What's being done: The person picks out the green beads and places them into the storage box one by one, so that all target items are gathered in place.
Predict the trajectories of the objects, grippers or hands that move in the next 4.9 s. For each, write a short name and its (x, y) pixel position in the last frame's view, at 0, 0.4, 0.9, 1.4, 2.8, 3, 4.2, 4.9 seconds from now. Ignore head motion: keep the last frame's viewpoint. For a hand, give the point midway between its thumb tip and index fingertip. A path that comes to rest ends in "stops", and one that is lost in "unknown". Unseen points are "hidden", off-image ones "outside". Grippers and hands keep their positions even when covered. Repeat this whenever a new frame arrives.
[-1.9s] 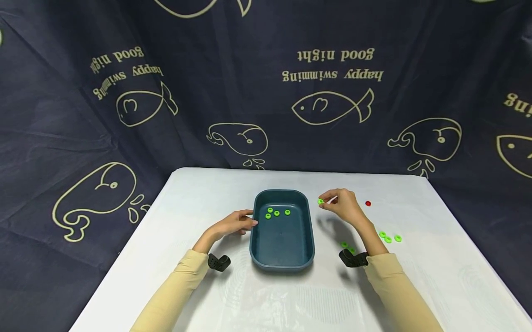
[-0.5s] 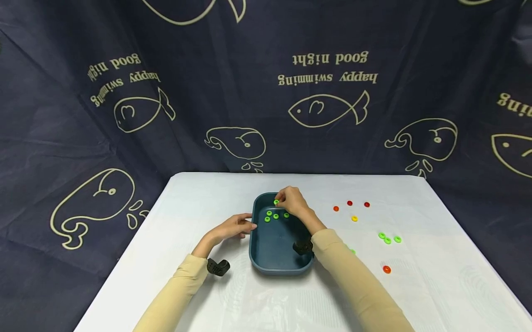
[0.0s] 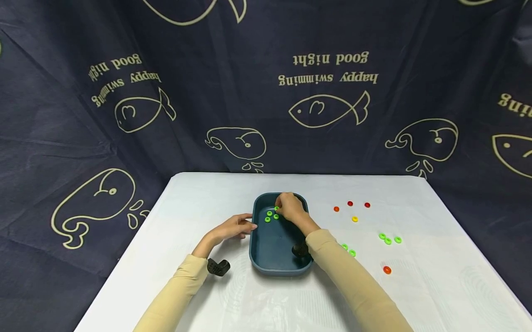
right hand: (276, 209) (276, 210) (277, 208) (279, 201) (317, 202) (323, 206) (343, 243) (345, 246)

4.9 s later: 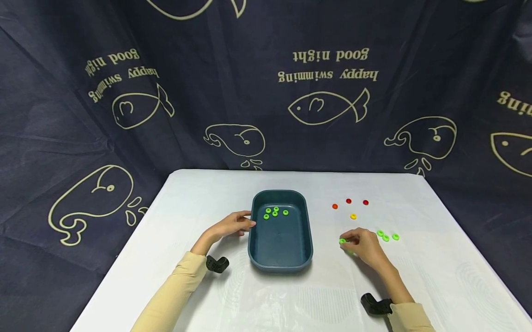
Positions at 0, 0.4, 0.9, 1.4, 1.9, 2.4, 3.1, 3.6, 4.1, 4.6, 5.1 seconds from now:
green ring bead: (343, 241) (344, 231) (342, 218) (324, 205) (301, 197) (283, 195) (282, 203) (283, 208) stops
right hand: (343, 243) (346, 232) (342, 219) (325, 206) (301, 197) (282, 197) (281, 204) (281, 207) (281, 206) (281, 200) (287, 195)

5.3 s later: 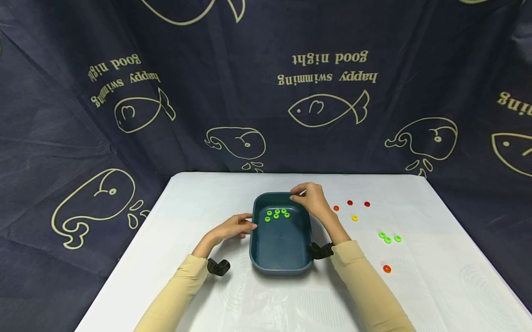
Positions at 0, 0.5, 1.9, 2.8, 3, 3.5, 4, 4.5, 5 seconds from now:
green ring bead: (352, 252) (352, 252) (352, 252) (352, 252) (353, 251) (352, 250) (352, 248) (346, 230) (334, 213)
right hand: (292, 195) (302, 195) (336, 218) (349, 246) (350, 253) (353, 253) (352, 251) (347, 232) (335, 214)

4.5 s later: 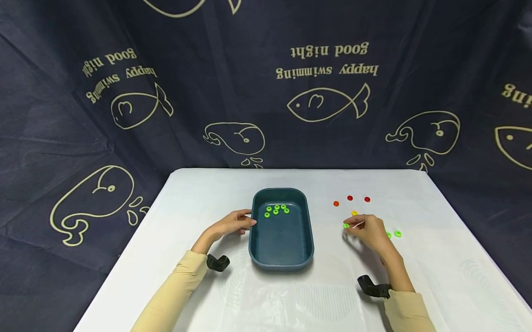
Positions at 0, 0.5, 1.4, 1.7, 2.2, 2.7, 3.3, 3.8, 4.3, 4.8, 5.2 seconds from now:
green ring bead: (346, 226) (333, 209) (305, 194) (296, 193) (290, 196) (288, 199) hidden hidden (297, 209) stops
right hand: (347, 228) (334, 210) (305, 196) (295, 194) (289, 198) (287, 199) (289, 205) (288, 201) (290, 195) (297, 185) (306, 184)

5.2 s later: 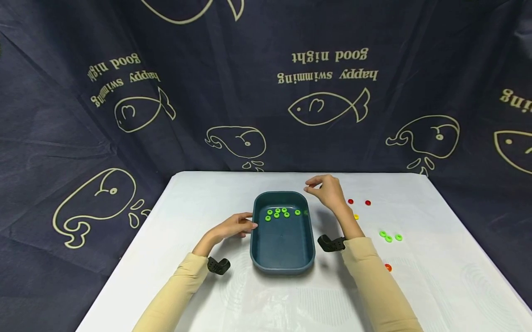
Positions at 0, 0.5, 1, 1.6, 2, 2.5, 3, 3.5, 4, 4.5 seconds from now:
right hand: (307, 187) (321, 192) (331, 196) (341, 205) (351, 212) (360, 220) (375, 228) (384, 235) (384, 234) (383, 226)

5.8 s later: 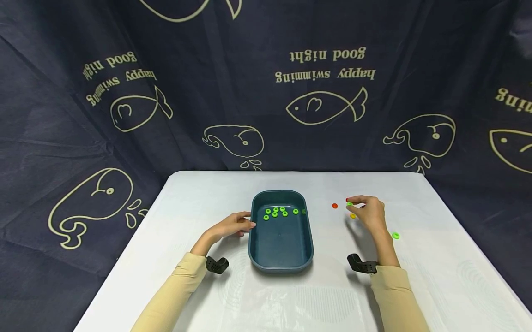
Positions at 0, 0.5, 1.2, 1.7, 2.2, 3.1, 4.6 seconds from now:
green ring bead: (350, 204) (334, 199) (311, 196) (291, 197) (278, 204) hidden (275, 221)
right hand: (351, 204) (336, 199) (311, 197) (289, 198) (275, 205) (271, 220) (283, 200)

